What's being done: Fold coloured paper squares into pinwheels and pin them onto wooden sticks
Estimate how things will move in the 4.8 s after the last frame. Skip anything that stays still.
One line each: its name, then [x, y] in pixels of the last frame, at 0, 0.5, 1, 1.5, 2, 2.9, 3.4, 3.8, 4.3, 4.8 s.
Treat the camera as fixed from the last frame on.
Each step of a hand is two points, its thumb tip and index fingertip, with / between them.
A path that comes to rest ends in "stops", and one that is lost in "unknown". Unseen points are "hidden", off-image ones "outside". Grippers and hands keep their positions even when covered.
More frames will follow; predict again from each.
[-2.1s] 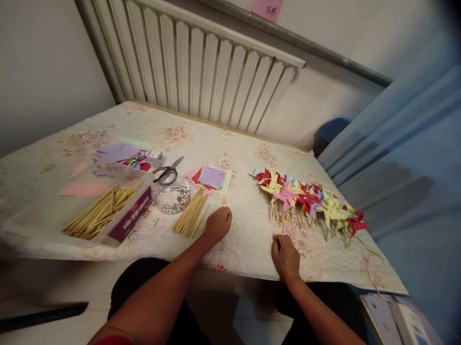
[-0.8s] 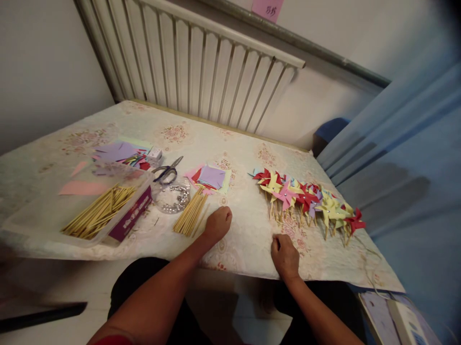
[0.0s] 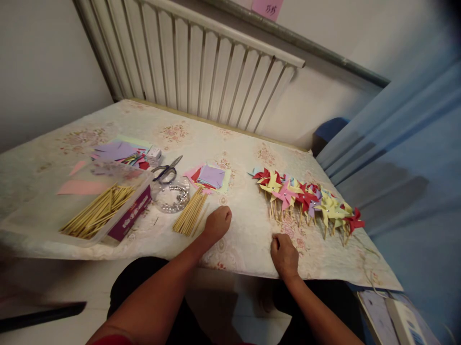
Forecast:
right hand: [276, 239]/[273, 238] [276, 239]/[273, 238] [248, 203]/[244, 202] [219, 190]/[214, 177] [221, 190]/[214, 177] [223, 187]/[214, 178] [223, 180]/[216, 179] [221, 177]/[222, 180] [225, 176]/[222, 176] [229, 170]/[228, 171]

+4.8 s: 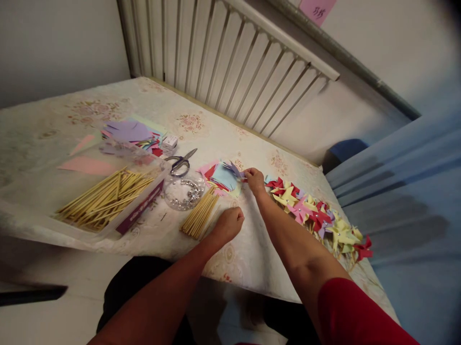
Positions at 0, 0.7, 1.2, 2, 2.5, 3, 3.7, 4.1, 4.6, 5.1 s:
purple paper square: [233, 172] [254, 183] [246, 205] [248, 217] [248, 219] [249, 221] [253, 220] [262, 217] [270, 218] [269, 218]
left hand: [240, 218]/[241, 222] [243, 202]/[242, 201] [245, 205]/[244, 200] [252, 217]/[250, 211] [251, 218]/[248, 212] [249, 222]/[248, 217] [250, 222]/[249, 223] [253, 212]/[252, 211] [253, 221]/[262, 207] [251, 221]/[262, 206]
right hand: [245, 173]/[244, 173] [266, 189]/[267, 191] [280, 209]/[266, 211] [254, 219]/[253, 218] [251, 220]/[250, 218] [250, 221]/[250, 219] [252, 219]/[254, 216] [262, 216]/[265, 213] [270, 216]/[275, 211] [268, 217]/[272, 210]

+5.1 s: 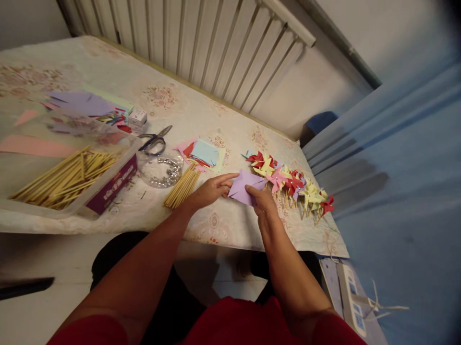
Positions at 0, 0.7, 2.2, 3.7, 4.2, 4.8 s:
purple paper square: [246, 187] [240, 188] [235, 191] [236, 187] stops
left hand: [229, 190]/[239, 177] [231, 192]/[232, 190] [231, 191]/[227, 193] [231, 191]/[227, 177] [233, 190]/[232, 184] [234, 186]/[230, 185]
right hand: [245, 185]/[250, 180] [239, 187]/[241, 184] [234, 193]/[235, 190] [237, 188]/[237, 188] stops

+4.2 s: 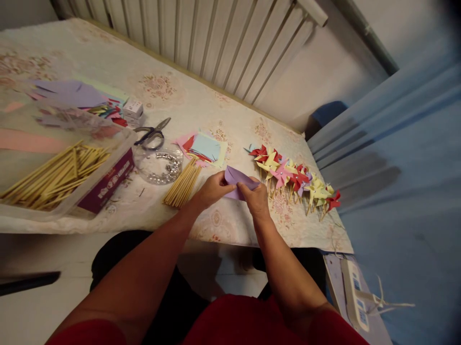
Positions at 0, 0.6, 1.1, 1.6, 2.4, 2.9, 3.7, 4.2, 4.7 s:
left hand: [236, 186]/[235, 180] [237, 182]/[233, 181] [230, 176]/[225, 181] [230, 173]/[225, 179] [232, 173]/[226, 182] [238, 187]/[232, 187] [232, 186]/[234, 182] [230, 187]/[229, 190] [228, 188]/[228, 190]
right hand: [240, 183]/[240, 186] [242, 182]/[242, 185] [240, 185]/[239, 187] [240, 185]/[239, 188] [236, 189]/[235, 182] [238, 187]/[238, 181] [238, 187]/[240, 182] [234, 191]/[236, 185] [233, 193]/[235, 187]

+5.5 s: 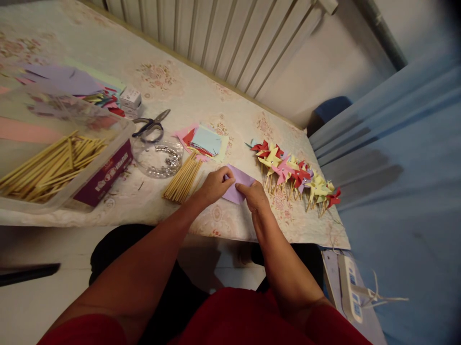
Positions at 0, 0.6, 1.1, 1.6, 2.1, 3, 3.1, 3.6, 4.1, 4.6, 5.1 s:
purple paper square: [237, 184] [234, 182] [234, 181] [234, 181] [235, 182] [308, 242] [308, 243] [291, 240] [286, 243] [287, 240] [284, 244]
left hand: [232, 180]/[231, 178] [232, 184]/[233, 181] [233, 182]/[234, 177] [236, 181]/[236, 177] [237, 183]/[236, 178] [297, 248]/[302, 246] [302, 249]/[302, 247] [299, 244]/[282, 227] [297, 249]/[280, 231] [296, 249]/[282, 237] [293, 250]/[281, 237]

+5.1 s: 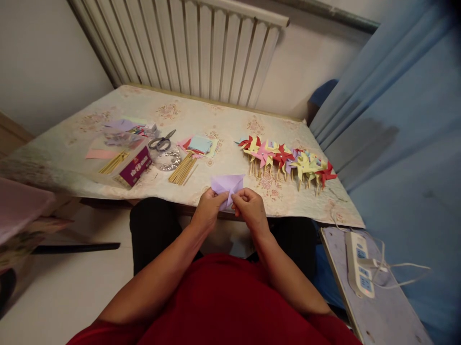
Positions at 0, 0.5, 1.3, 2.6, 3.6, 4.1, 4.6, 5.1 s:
purple paper square: [228, 191] [227, 191] [227, 191] [233, 207] [232, 197] [230, 197] stops
left hand: [231, 192]/[230, 189] [230, 194]/[229, 191] [229, 194]/[228, 191] [232, 210]/[233, 210] [233, 198]/[232, 195] [230, 198]/[230, 194] [228, 197]/[227, 195] [231, 199]/[231, 195]
right hand: [231, 194]/[235, 201] [230, 195]/[234, 201] [229, 196]/[233, 201] [235, 206]/[235, 208] [233, 196]/[234, 197] [231, 197]/[230, 197] [239, 199]/[242, 193] [237, 206]/[230, 205]

